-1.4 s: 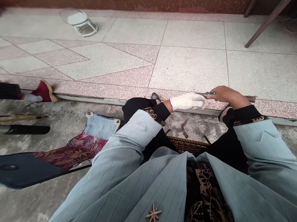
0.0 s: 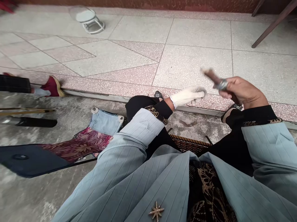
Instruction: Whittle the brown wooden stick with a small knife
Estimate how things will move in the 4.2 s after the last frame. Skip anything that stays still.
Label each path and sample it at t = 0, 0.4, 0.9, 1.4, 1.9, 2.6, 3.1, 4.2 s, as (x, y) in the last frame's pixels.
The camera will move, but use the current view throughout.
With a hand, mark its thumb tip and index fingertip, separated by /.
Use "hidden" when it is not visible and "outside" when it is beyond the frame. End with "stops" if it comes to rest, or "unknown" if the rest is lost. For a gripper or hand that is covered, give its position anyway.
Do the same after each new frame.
brown wooden stick with metal band: (225, 86) (223, 78) (210, 106) (223, 77) (213, 95) (219, 80) (212, 107) (211, 108)
left hand: (207, 96)/(206, 101) (207, 100)/(205, 103) (202, 99)/(202, 100) (205, 102)/(203, 105) (203, 104)/(202, 106) (210, 102)/(208, 107) (204, 104)/(202, 106) (203, 99)/(202, 101)
right hand: (219, 88)/(216, 94) (220, 75)/(220, 82) (211, 107)/(212, 109) (221, 72)/(218, 80) (209, 99)/(214, 99) (217, 78)/(215, 85) (211, 110)/(215, 109) (212, 110)/(209, 111)

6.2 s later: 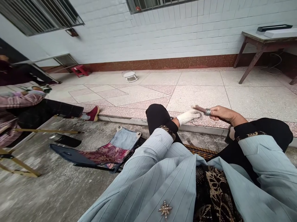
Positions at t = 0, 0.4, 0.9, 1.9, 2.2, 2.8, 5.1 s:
brown wooden stick with metal band: (210, 113) (214, 103) (205, 124) (208, 119) (209, 107) (210, 112) (207, 114)
right hand: (209, 114)/(208, 118) (211, 100)/(212, 104) (205, 126)/(207, 127) (206, 120)/(205, 118) (207, 109)/(204, 109) (207, 114)/(210, 114) (208, 119)/(206, 119)

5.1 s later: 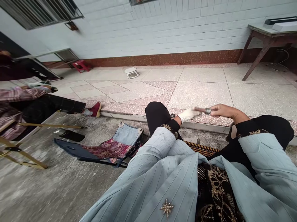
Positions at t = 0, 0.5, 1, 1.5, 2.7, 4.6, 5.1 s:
brown wooden stick with metal band: (209, 112) (213, 102) (214, 106) (212, 118) (214, 103) hidden (216, 103)
left hand: (202, 113)/(200, 115) (203, 112)/(203, 116) (204, 116)/(204, 118) (205, 118)/(204, 120) (204, 114)/(204, 117) (204, 117)/(203, 117) (207, 119)/(206, 120)
right hand: (210, 117)/(208, 117) (212, 104)/(212, 105) (212, 108)/(214, 108) (212, 121)/(213, 120) (213, 108)/(212, 108) unknown

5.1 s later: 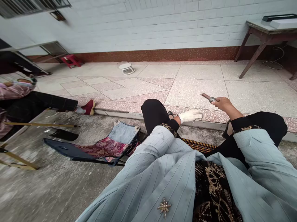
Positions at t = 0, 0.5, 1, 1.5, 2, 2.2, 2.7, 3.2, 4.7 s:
brown wooden stick with metal band: (213, 101) (209, 105) (216, 97) (207, 121) (216, 96) (213, 101) (209, 105) (215, 96) (208, 121)
left hand: (204, 117)/(203, 118) (202, 112)/(201, 115) (204, 116)/(203, 118) (200, 110)/(200, 113) (202, 112)/(202, 116) (202, 114)/(201, 117) (201, 110)/(200, 113) (205, 114)/(203, 118) (204, 116)/(201, 118)
right hand: (211, 103)/(213, 104) (208, 109)/(207, 109) (213, 99)/(214, 100) (210, 122)/(208, 123) (213, 96)/(213, 98) (210, 103)/(211, 102) (210, 111)/(208, 111) (213, 98)/(213, 100) (209, 123)/(211, 122)

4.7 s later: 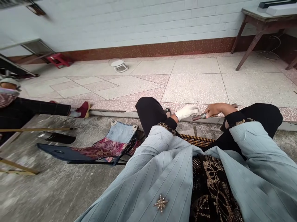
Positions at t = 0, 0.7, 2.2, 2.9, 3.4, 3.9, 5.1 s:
brown wooden stick with metal band: (205, 115) (210, 94) (205, 116) (212, 89) (209, 102) (209, 94) (212, 90)
right hand: (206, 118)/(208, 117) (207, 97)/(209, 98) (207, 118)/(207, 119) (209, 91)/(210, 92) (207, 106)/(209, 105) (208, 97)/(207, 98) (209, 93)/(211, 94)

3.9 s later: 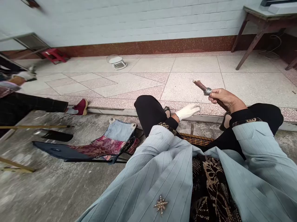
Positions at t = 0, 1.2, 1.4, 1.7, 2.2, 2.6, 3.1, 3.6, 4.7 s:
brown wooden stick with metal band: (209, 93) (213, 89) (211, 94) (208, 113) (209, 93) (209, 96) (209, 98) (209, 96) (206, 102)
left hand: (201, 108)/(201, 112) (202, 110)/(202, 114) (203, 112)/(202, 115) (199, 110)/(198, 111) (200, 109)/(199, 112) (202, 110)/(201, 113) (199, 106)/(200, 110) (203, 114)/(201, 116) (202, 115)/(200, 116)
right hand: (209, 96)/(207, 97) (209, 92)/(211, 94) (208, 97)/(210, 98) (209, 117)/(210, 116) (207, 96)/(208, 96) (208, 99)/(209, 99) (208, 103)/(207, 103) (207, 99)/(209, 99) (205, 104)/(207, 104)

